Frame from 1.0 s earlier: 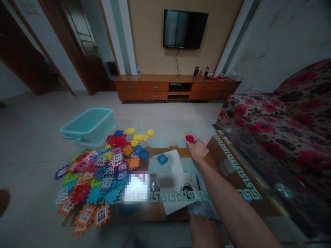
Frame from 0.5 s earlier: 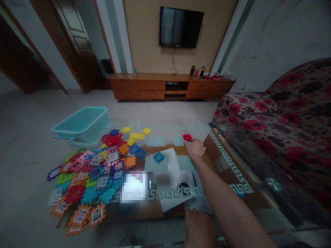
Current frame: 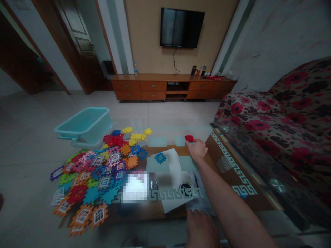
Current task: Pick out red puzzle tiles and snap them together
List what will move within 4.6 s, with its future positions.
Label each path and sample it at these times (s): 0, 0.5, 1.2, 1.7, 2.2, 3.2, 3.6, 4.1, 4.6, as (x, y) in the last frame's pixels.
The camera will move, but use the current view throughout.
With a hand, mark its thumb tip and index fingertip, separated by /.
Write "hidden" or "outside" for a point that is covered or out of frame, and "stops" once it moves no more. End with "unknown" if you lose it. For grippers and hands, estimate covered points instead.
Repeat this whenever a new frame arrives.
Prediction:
left hand: (223, 247)/(209, 221) (215, 227)/(208, 220) (217, 230)/(209, 221) (214, 227)/(209, 221) (216, 228)/(209, 221) (218, 232)/(210, 222) (215, 228)/(209, 220) (217, 229)/(209, 222) (214, 225)/(210, 222)

